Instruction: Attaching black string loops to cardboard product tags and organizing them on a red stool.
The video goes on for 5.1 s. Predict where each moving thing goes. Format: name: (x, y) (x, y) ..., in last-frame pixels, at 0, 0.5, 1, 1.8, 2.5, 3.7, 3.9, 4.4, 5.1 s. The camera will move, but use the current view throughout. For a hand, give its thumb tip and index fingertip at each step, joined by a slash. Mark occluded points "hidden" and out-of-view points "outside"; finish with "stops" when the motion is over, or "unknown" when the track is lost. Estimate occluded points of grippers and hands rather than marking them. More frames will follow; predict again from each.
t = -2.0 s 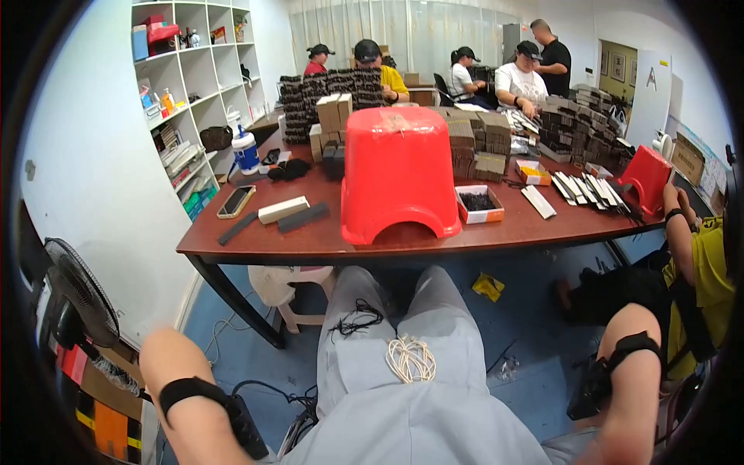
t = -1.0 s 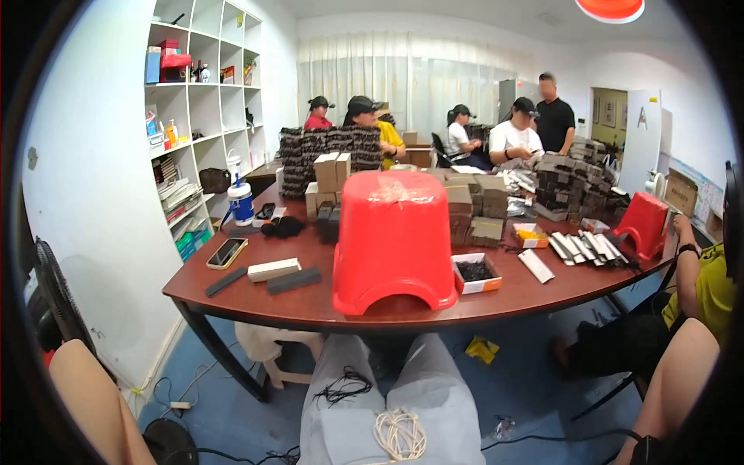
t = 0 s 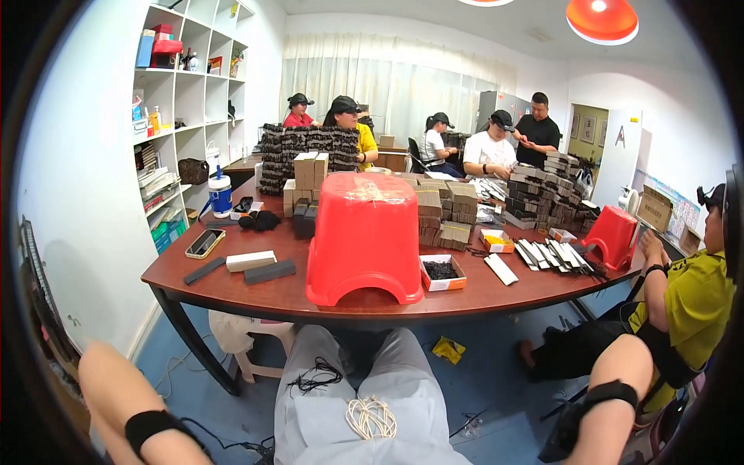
bundle of black strings: (316, 375) (316, 375) (316, 375) (316, 375) (316, 375) (300, 320) (302, 259) (313, 264) (304, 276)
left hand: outside (298, 337)/(308, 328) (272, 280)/(259, 264) (257, 280)/(247, 264) (331, 299)/(308, 262) (294, 308)/(291, 307) (289, 247)/(288, 244) (299, 254)/(300, 250) (282, 261)/(284, 261)

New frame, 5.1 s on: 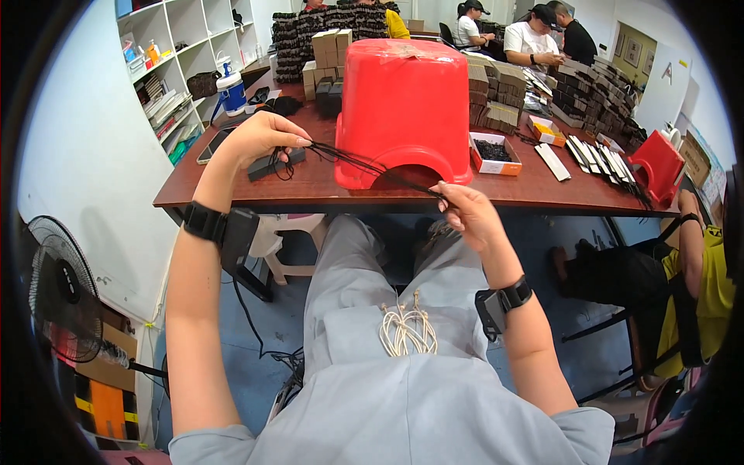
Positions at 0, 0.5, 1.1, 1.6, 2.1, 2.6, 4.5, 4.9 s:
bundle of black strings: (331, 151) (327, 119) (326, 150) stops
black string loop: (428, 191) (491, 207) (449, 252) (436, 234) (432, 222) (429, 213) (446, 228) (447, 229)
small black bead: hidden hidden hidden hidden hidden (473, 164) hidden (461, 212)
left hand: (305, 139)/(308, 139) (315, 92)/(316, 94) (444, 250)/(446, 249) (433, 232)/(439, 231) (428, 219)/(436, 219) (422, 217)/(430, 210) (430, 244)/(439, 228) (431, 242)/(440, 228)
right hand: (449, 184)/(436, 190) (511, 193)/(496, 197) (448, 254)/(451, 256) (490, 149)/(495, 146) (497, 132)/(499, 135) (486, 159)/(479, 157) unknown

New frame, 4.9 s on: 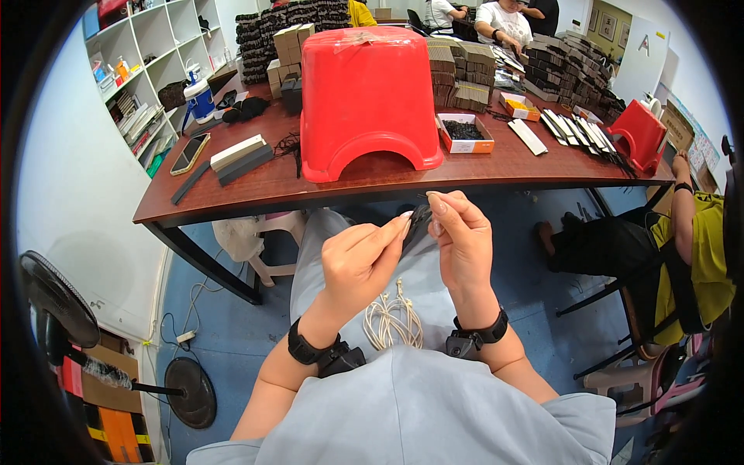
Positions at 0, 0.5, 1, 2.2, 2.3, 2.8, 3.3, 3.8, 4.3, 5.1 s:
black string loop: (413, 214) (407, 214) (414, 215) (421, 230) (413, 228) (406, 233) (415, 243) (404, 232) (404, 225) (413, 217)
small black bead: (428, 195) (410, 213) hidden hidden hidden hidden hidden hidden hidden hidden
left hand: (398, 229)/(405, 213) (397, 223)/(404, 213) (389, 226)/(401, 221) (397, 244)/(402, 230) (400, 244)/(407, 231) (397, 247)/(405, 237) (405, 258)/(416, 251) (393, 238)/(404, 236) (392, 229)/(399, 234) (405, 235)/(405, 225)
right hand: (435, 206)/(432, 193) (417, 224)/(414, 210) (421, 207)/(405, 212) (389, 257)/(385, 257) (385, 264)/(381, 261) (436, 225)/(420, 205) (428, 240)/(419, 232) (422, 225)/(415, 210) (426, 224)/(420, 220) (441, 204)/(434, 211)

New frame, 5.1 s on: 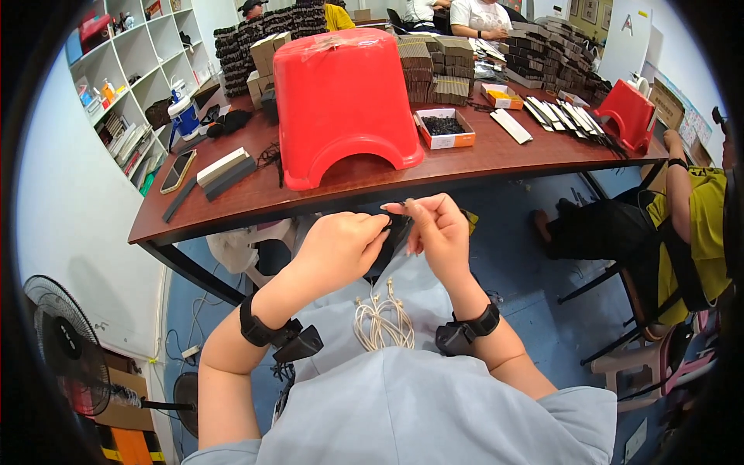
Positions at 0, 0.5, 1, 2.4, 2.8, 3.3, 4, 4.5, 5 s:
black string loop: (392, 217) (384, 227) (388, 222) (396, 224) (402, 233) (404, 247) (396, 247) (396, 239) (381, 235)
left hand: (385, 237)/(385, 227) (362, 233)/(364, 226) (391, 255)/(395, 221) (390, 231)/(389, 204) (394, 237)/(401, 227) (390, 250)/(398, 241) (386, 242)/(394, 244) (381, 246)/(389, 244) (380, 244)/(383, 239)
right hand: (419, 202)/(413, 210) (398, 216)/(407, 212) (391, 216)/(401, 212) (397, 211)/(403, 211) (400, 211)/(401, 216) (395, 230)/(396, 233) (387, 226)/(387, 234) (398, 219)/(395, 219) (388, 234)/(391, 224)

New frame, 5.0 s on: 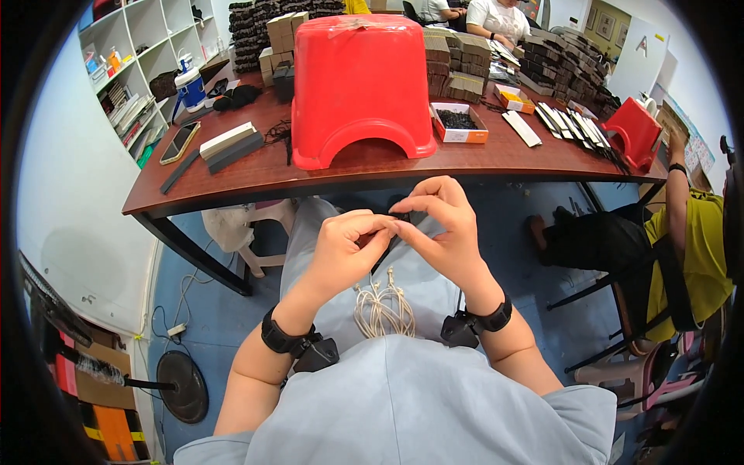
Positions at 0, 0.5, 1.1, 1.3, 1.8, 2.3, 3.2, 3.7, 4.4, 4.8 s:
black string loop: (394, 221) (400, 222) (408, 222) (405, 221) (405, 220) (409, 216) (406, 227) (401, 227) (376, 232) (399, 236)
left hand: (392, 230)/(395, 225) (387, 224)/(401, 219) (386, 229)/(397, 215) (388, 227)/(394, 213) (387, 225)/(394, 211) (392, 221)/(400, 208) (393, 219)/(400, 215) (378, 215)/(382, 212) (326, 225)/(330, 223) (342, 237)/(344, 233)
right hand: (402, 220)/(406, 210) (410, 229)/(413, 216) (420, 222)/(404, 206) (415, 227)/(405, 205) (416, 224)/(413, 209) (420, 218)/(417, 207) (445, 206)/(409, 210) (417, 243)/(419, 252) (427, 244)/(436, 261) (442, 230)/(434, 253)

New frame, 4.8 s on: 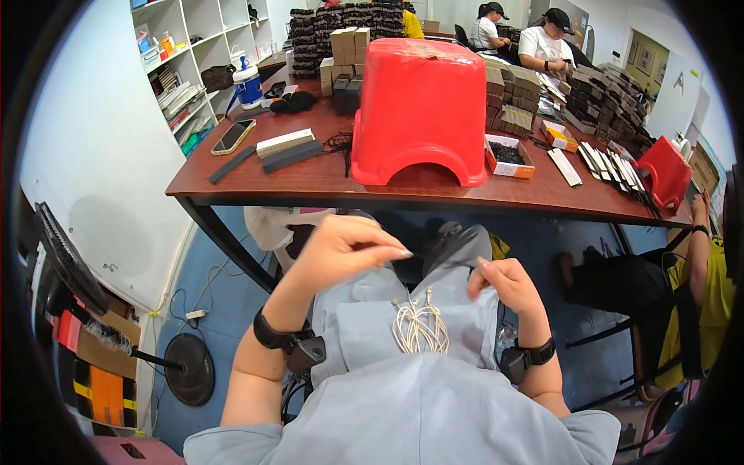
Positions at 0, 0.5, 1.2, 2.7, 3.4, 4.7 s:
black string loop: (448, 259) (436, 264) (469, 246) hidden hidden (465, 86)
gray cardboard tag: hidden hidden hidden (293, 138) (288, 120) (433, 83)
left hand: (399, 254)/(401, 250) (427, 255)/(425, 257) (348, 183)/(351, 187) (295, 158)/(288, 149) (298, 133)/(294, 121) (439, 107)/(413, 85)
right hand: (485, 258)/(475, 279) (440, 247)/(423, 266) (482, 252)/(473, 257) unknown

